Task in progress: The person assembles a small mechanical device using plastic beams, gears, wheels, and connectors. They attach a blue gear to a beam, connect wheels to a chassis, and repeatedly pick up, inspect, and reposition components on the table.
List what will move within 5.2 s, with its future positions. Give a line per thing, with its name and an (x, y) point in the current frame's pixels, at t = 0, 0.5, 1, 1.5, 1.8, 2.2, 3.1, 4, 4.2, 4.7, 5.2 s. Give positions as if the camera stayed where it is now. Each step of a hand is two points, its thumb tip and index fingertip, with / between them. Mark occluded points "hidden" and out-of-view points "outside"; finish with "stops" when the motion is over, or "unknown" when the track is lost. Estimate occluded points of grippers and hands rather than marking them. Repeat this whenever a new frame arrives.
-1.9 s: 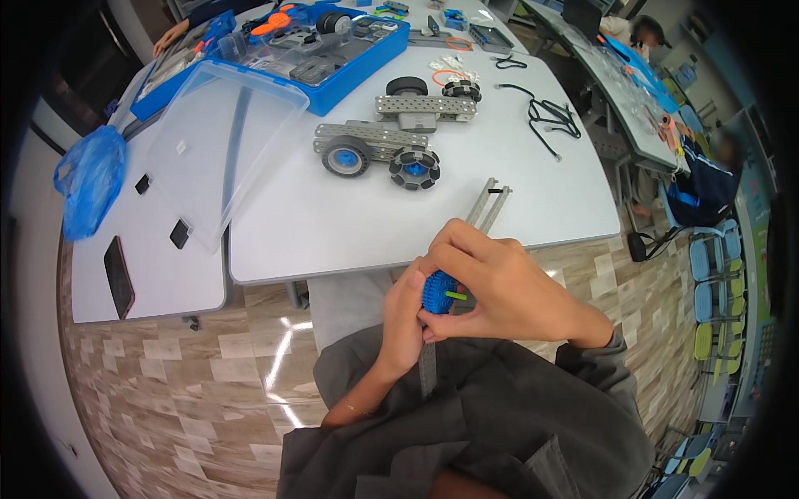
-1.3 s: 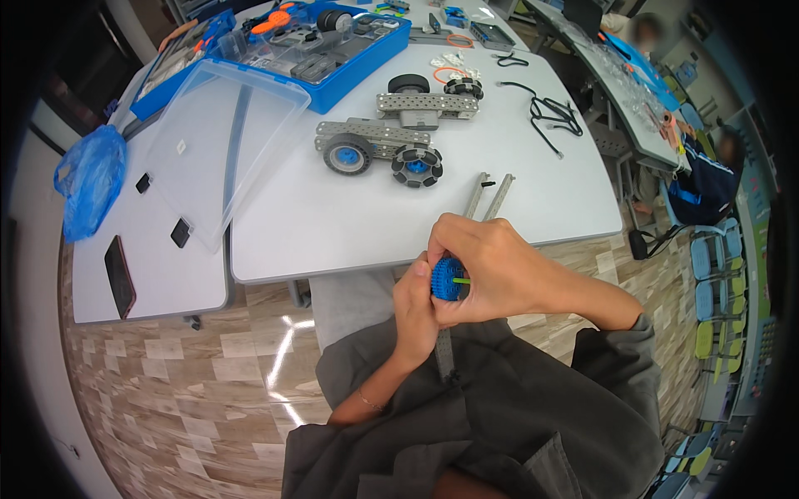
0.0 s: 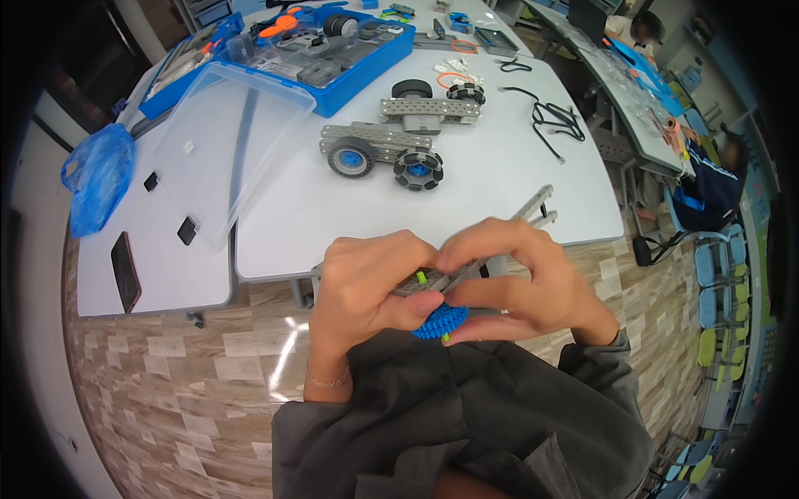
grey beam assembly with blue gear: (437, 297) (425, 295) (428, 301) (428, 275) (401, 248) (388, 243) (477, 246) (454, 238) (495, 233) (503, 227) (434, 249)
left hand: (458, 303)/(427, 265) (430, 272)/(413, 266) (419, 258)/(411, 263) (388, 223)/(421, 260) (341, 208)/(394, 241) (327, 218)/(386, 238) (454, 207)/(468, 234) (425, 187)/(475, 217) (466, 219)/(497, 199) (469, 223)/(502, 201) (405, 216)/(441, 251)
right hand: (454, 346)/(451, 293) (440, 364)/(423, 294) (437, 345)/(425, 284) (451, 322)/(442, 244) (542, 240)/(558, 208) (496, 243)/(507, 226) (460, 262)/(483, 259) (471, 257)/(487, 244) (506, 235)/(510, 230) (516, 236)/(506, 233) (453, 268)/(454, 267)

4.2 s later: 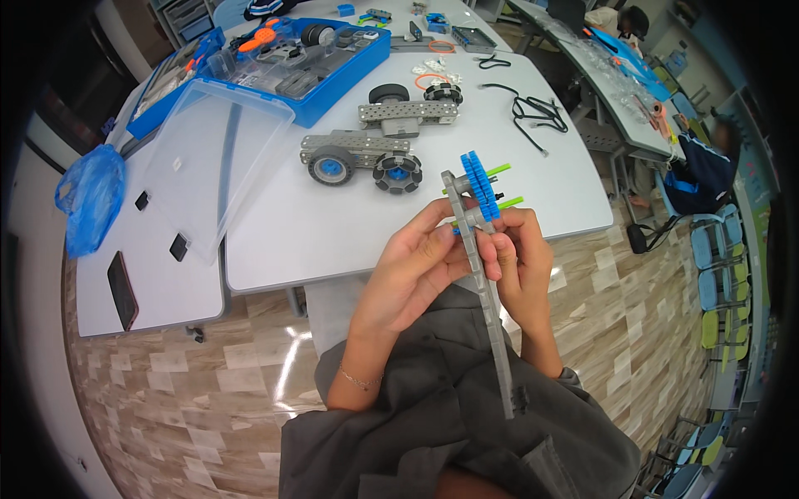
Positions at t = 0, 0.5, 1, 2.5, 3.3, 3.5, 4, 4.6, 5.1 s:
grey beam assembly with blue gear: (474, 231) (481, 225) (416, 250) (403, 256) (411, 279) (418, 287) (428, 288) (428, 292) (434, 297)
left hand: (442, 220)/(474, 197) (444, 223)/(477, 198) (384, 220)/(424, 253) (372, 212)/(414, 255) (388, 235)/(418, 275) (398, 247)/(424, 285) (413, 256)/(432, 292) (415, 257)/(432, 293) (422, 261)/(439, 295)
right hand: (486, 233)/(490, 227) (495, 232)/(486, 230) (437, 268)/(439, 267) (421, 269)/(416, 269) (434, 278)/(419, 242) (438, 289)/(426, 256) (447, 293)/(435, 261) (442, 295)/(432, 263) (455, 300)/(435, 268)

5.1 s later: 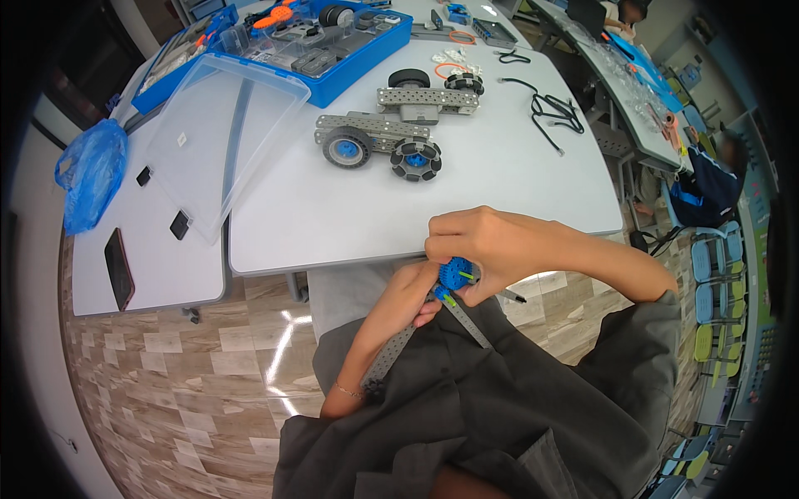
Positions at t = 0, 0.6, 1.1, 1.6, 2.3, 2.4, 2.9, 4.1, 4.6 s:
grey beam assembly with blue gear: (446, 289) (442, 292) (422, 281) (430, 347) (435, 266) (440, 247) (443, 231) (401, 201) (403, 195)
left hand: (434, 251)/(449, 288) (430, 256)/(446, 291) (399, 249)/(429, 272) (408, 397)/(431, 315) (391, 278)/(389, 197) (370, 304)/(365, 222) (426, 252)/(413, 223) (317, 196)/(355, 195) (382, 217)/(371, 185)
right hand: (467, 293)/(450, 260) (459, 293)/(439, 266) (445, 297)/(423, 254) (449, 353)/(447, 305) (453, 297)/(463, 249) (456, 283)/(473, 236) (455, 261)/(467, 227) (487, 232)/(486, 207) (501, 212)/(488, 206)

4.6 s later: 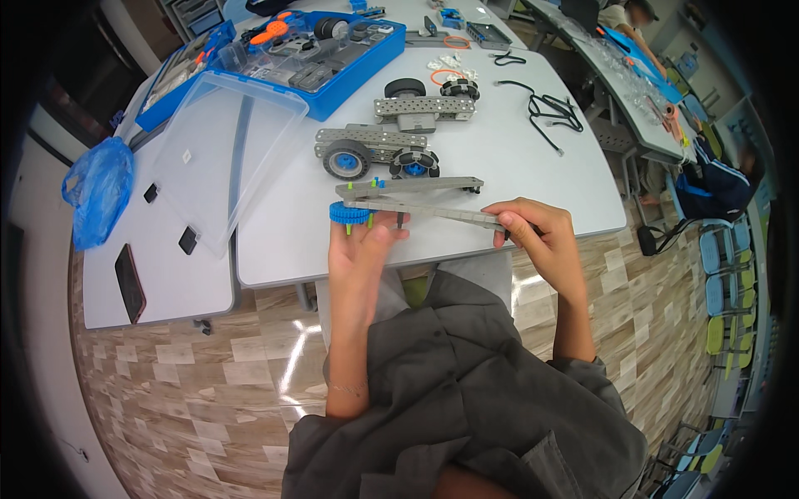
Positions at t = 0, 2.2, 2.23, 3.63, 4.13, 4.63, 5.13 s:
grey beam assembly with blue gear: (402, 205) (433, 221) (433, 221) (450, 208) (427, 234) (381, 230) (386, 264)
left hand: (382, 227)/(371, 196) (411, 242)/(416, 227) (413, 240)/(417, 226) (440, 213)/(434, 208) (401, 206)/(406, 207) (349, 195)/(368, 194) (351, 245)/(369, 226)
right hand: (499, 216)/(487, 211) (436, 253)/(444, 231) (436, 251)/(444, 229) (456, 216)/(472, 220) (525, 225)/(534, 222) (481, 271)/(474, 259) (427, 293)/(426, 266)

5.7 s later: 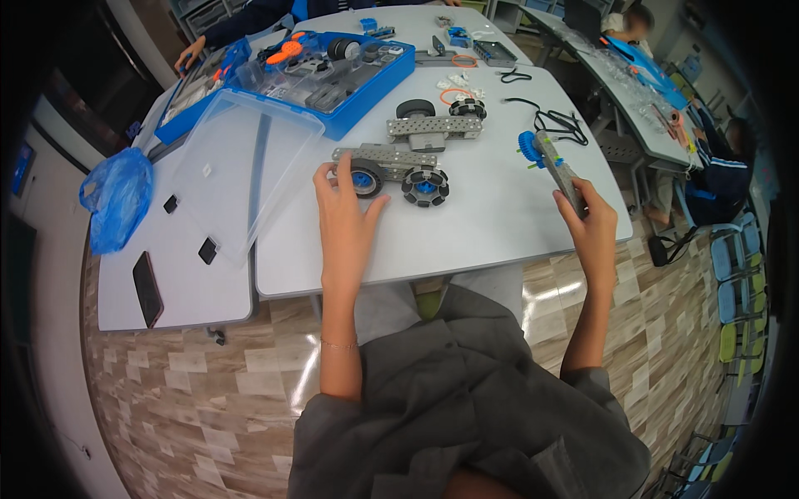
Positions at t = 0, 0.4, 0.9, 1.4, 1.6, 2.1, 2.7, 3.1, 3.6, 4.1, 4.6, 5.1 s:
grey beam assembly with blue gear: (552, 162) (536, 162) (530, 160) (543, 171) stops
grey chassis side with two wheels: (391, 170) (386, 182) (374, 237) (407, 321) (392, 347) (406, 368) (381, 366) (374, 365) (344, 329) (365, 301) (358, 279) (360, 249)
grey motor block with blue pins: (377, 146) (371, 152) (373, 200) (431, 315) (414, 353) (432, 379) (473, 222) (428, 174) (442, 104) (442, 53) (439, 49) (436, 45)
left hand: (379, 195)/(351, 159) (376, 208)/(345, 177) (378, 245)/(332, 234) (399, 343)/(371, 276) (416, 373)/(413, 324) (413, 375)/(409, 360) (388, 360)/(386, 351) (381, 354)/(378, 346) (309, 303)/(321, 291) (314, 275)/(333, 273) (309, 255)/(337, 252) (278, 233)/(339, 219)
right hand: (559, 196)/(569, 185) (534, 184)/(553, 173) (533, 174)/(553, 164) (417, 334)/(435, 304) (408, 371)/(420, 343) (423, 398)/(437, 379) (469, 253)/(458, 233) (416, 197)/(408, 167) (435, 109)/(435, 111) (435, 53)/(445, 55) (439, 55)/(448, 43) (385, 157)/(382, 143)

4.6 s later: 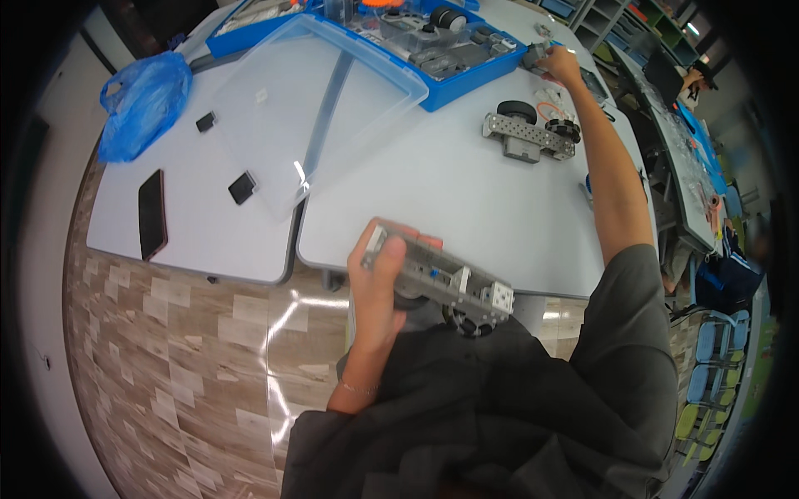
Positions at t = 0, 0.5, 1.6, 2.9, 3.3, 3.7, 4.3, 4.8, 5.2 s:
grey chassis side with two wheels: (439, 279) (453, 247) (497, 239) (486, 200) (491, 228) (499, 241) (493, 246) (508, 235) (499, 232)
left hand: (389, 236)/(411, 238) (361, 199)/(424, 202) (456, 167)/(477, 163) (417, 168)/(472, 163) (456, 178)/(509, 207) (406, 198)/(473, 213) (478, 207)/(465, 186) (483, 216)/(471, 206) (473, 205)/(461, 202)
right hand: (535, 62)/(546, 54) (500, 155)/(496, 138) (460, 172)/(479, 209) (508, 218)/(508, 224) (523, 249)/(517, 220) (523, 245)/(520, 220) (504, 247)/(501, 217) (501, 229)/(503, 210) (494, 220)/(498, 203)

